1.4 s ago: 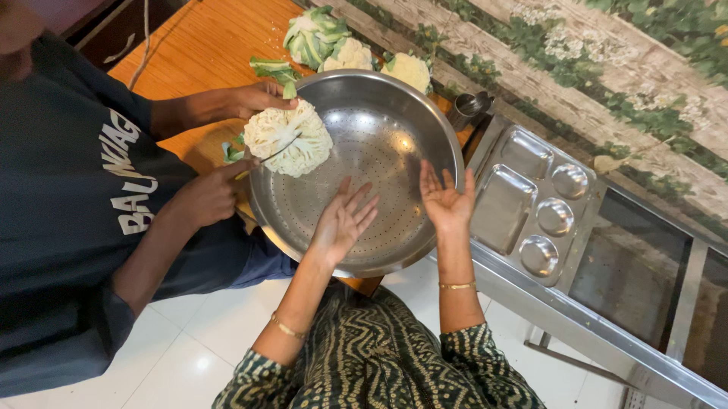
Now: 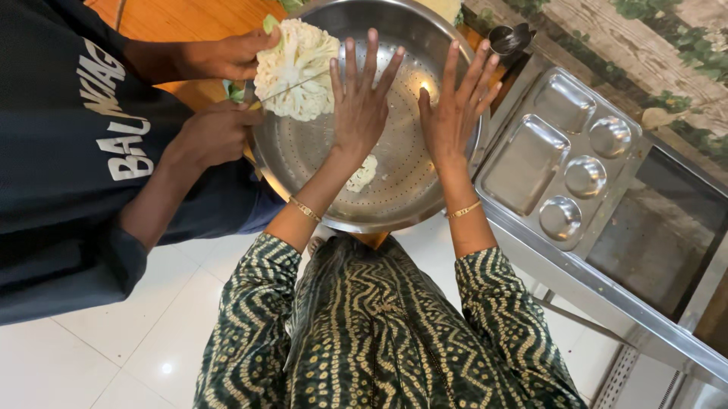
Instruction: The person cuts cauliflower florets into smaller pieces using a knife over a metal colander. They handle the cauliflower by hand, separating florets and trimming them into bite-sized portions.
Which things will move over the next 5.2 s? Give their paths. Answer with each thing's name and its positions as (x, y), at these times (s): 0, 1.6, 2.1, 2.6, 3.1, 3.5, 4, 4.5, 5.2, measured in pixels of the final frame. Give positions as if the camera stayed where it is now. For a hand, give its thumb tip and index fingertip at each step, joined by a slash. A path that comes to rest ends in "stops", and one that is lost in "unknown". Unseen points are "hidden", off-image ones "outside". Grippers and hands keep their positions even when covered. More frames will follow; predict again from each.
yellow-handled knife: (273, 94) (273, 94) (273, 94) (273, 94) (273, 94) (273, 94) (273, 94) (357, 154) (412, 248)
fan-shaped cauliflower floret: (362, 174) (362, 174) (362, 174) (362, 174) (362, 174) (362, 174) (362, 174) (355, 234) (367, 233)
left hand: (374, 94)/(398, 48) (358, 171)/(376, 174) (341, 203)/(355, 197) (339, 215)/(349, 204) (336, 224)/(345, 217) (340, 223)/(348, 219) (342, 224)/(356, 220) (340, 220)/(359, 214) (342, 206)/(366, 198)
right hand: (422, 93)/(457, 44) (341, 183)/(326, 178) (327, 194)/(311, 185) (298, 191)/(287, 187) (288, 178)/(280, 185) (292, 171)/(280, 173) (302, 167)/(284, 164) (350, 154)/(361, 141) (429, 239)/(401, 234)

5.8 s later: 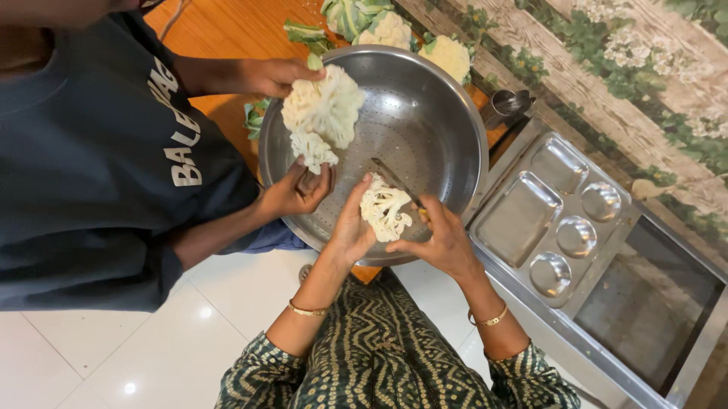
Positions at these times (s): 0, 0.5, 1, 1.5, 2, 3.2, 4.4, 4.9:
yellow-handled knife: (405, 192) (430, 192) (431, 188) (432, 185) (391, 146) (354, 78) (378, 129) (384, 115)
fan-shaped cauliflower floret: (386, 209) (409, 220) (407, 208) (400, 202) (386, 180) (373, 151) (388, 161) (378, 179)
left hand: (365, 177)/(389, 181) (383, 190)/(411, 197) (375, 191)/(404, 187) (372, 187)/(380, 179) (360, 162)/(371, 155) (355, 115)/(378, 123) (367, 146)/(378, 141) (361, 152)/(379, 152)
right hand: (387, 251)/(414, 199) (402, 243)/(427, 212) (407, 245)/(415, 202) (406, 209)/(423, 210) (388, 189)/(397, 189) (376, 157)/(391, 152) (387, 166)/(388, 177) (379, 180)/(388, 170)

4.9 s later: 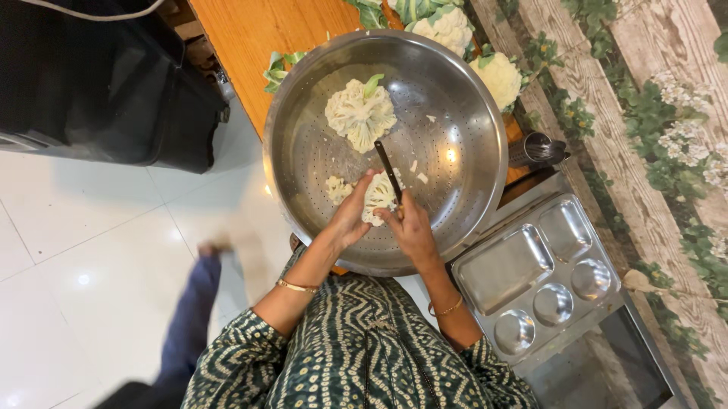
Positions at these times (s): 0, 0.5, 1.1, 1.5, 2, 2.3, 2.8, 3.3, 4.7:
yellow-handled knife: (392, 180) (364, 193) (418, 148) (407, 126) (419, 133) (400, 130) (391, 153) (374, 119) (387, 137)
fan-shaped cauliflower floret: (381, 197) (378, 189) (393, 126) stops
small cauliflower floret: (338, 189) (338, 189) (338, 189) (349, 138) (386, 102) (378, 92) (370, 111) (375, 122) (373, 122)
left hand: (370, 172)/(389, 176) (352, 177)/(375, 174) (348, 144)/(363, 124) (339, 155)/(364, 139) (368, 120)/(394, 108) (385, 84)/(402, 99) (353, 129)/(397, 112) (357, 138)/(402, 120) (386, 100)/(400, 127)
right hand: (377, 209)/(392, 199) (374, 207)/(380, 219) (421, 164)/(425, 171) (393, 145)/(397, 154) (378, 144)/(401, 139) (350, 127)/(381, 141) (339, 132)/(373, 156) (345, 136)/(355, 156) (344, 130)/(377, 155)

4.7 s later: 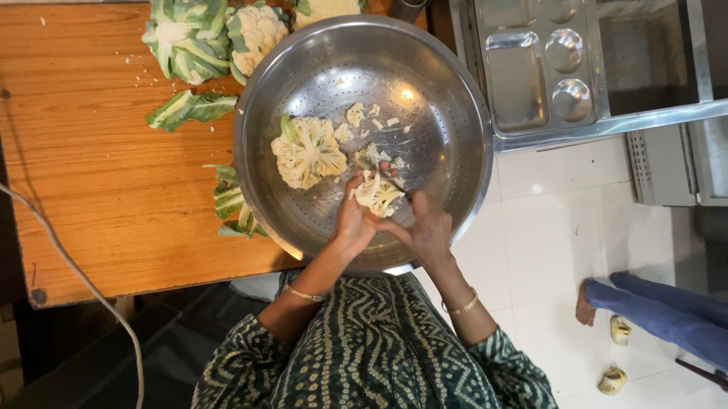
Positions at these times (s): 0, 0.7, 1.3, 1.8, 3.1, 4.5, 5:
yellow-handled knife: (398, 186) (382, 178) (409, 173) (430, 169) (394, 169) (364, 189) (411, 161)
large cauliflower head with green stalk: (308, 151) (308, 151) (308, 151) (305, 151) (301, 150) (332, 150) (326, 151)
small cauliflower floret: (378, 194) (381, 205) (364, 208) (348, 201) hidden hidden hidden
left hand: (359, 174)/(386, 166) (357, 174)/(391, 174) (333, 177)/(367, 187) (307, 160)/(310, 146) (345, 195)/(344, 168) (336, 173)/(318, 135) (352, 160)/(352, 153)
right hand: (380, 226)/(411, 201) (380, 207)/(381, 208) (397, 198)/(385, 227) (436, 196)/(440, 184) (400, 195)/(406, 182) (376, 217)/(383, 232) (415, 189)/(411, 180)

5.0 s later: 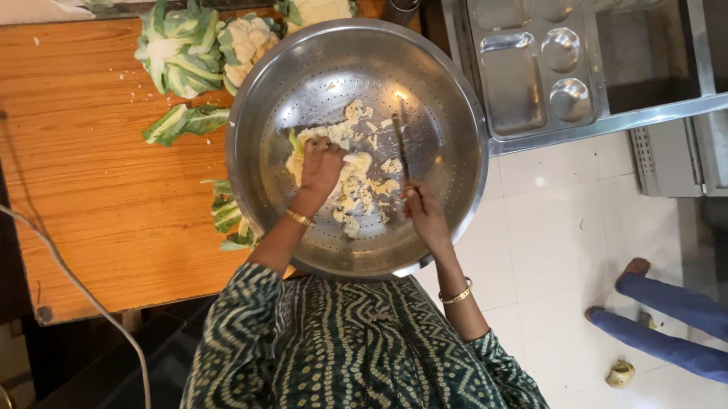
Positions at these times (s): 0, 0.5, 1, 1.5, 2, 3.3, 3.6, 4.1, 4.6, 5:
yellow-handled knife: (403, 161) (398, 158) (400, 173) (380, 182) (391, 178) (368, 195) (363, 190) (370, 178) (350, 195) (410, 167)
long-stemmed cauliflower floret: (355, 168) (379, 187) (368, 190) (372, 199) (365, 204) (371, 211) (371, 207) (362, 199) (365, 200) (375, 186)
left hand: (345, 162)/(344, 155) (387, 185)/(387, 162) (359, 186)/(366, 166) (348, 185)/(375, 180) (344, 181)/(366, 183) (359, 190)/(374, 189) (357, 189)/(370, 189) (346, 180)/(368, 179) (340, 188)/(372, 189) (313, 150)/(279, 130)
right hand: (408, 189)/(404, 180) (386, 188)/(391, 178) (388, 204)/(402, 200) (379, 207)/(388, 210) (374, 212)/(394, 213) (369, 215)/(374, 214) (372, 208)/(372, 218) (366, 211)/(381, 210) (372, 209)/(370, 232) (403, 193)/(418, 191)

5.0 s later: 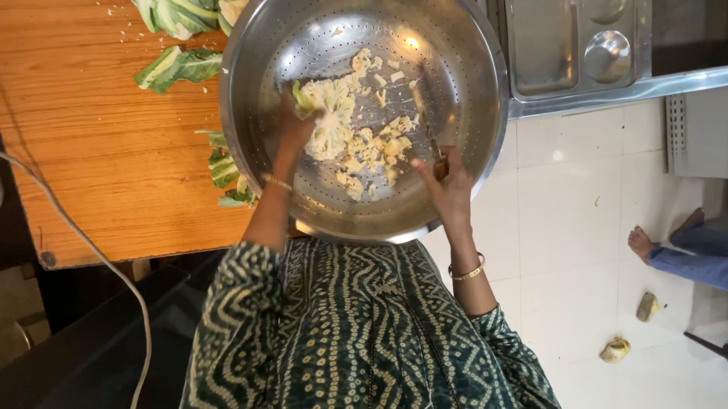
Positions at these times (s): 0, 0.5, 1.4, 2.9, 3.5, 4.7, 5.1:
yellow-handled knife: (430, 134) (399, 131) (406, 116) (368, 142) (391, 129) (392, 140) (369, 153)
large cauliflower head with green stalk: (325, 116) (348, 124) (376, 130) (371, 135) (370, 136) (378, 166) (386, 156)
left hand: (325, 110)/(290, 86) (348, 122)/(328, 104) (350, 128)/(359, 108) (360, 144)/(335, 109) (360, 163)/(365, 131) (356, 149)/(370, 131) (361, 138)/(375, 131)
right hand: (420, 163)/(435, 160) (401, 160)/(402, 154) (379, 170)/(420, 143) (370, 163)/(394, 174) (381, 160)/(398, 159) (374, 186)/(394, 152) (369, 180)/(376, 163)

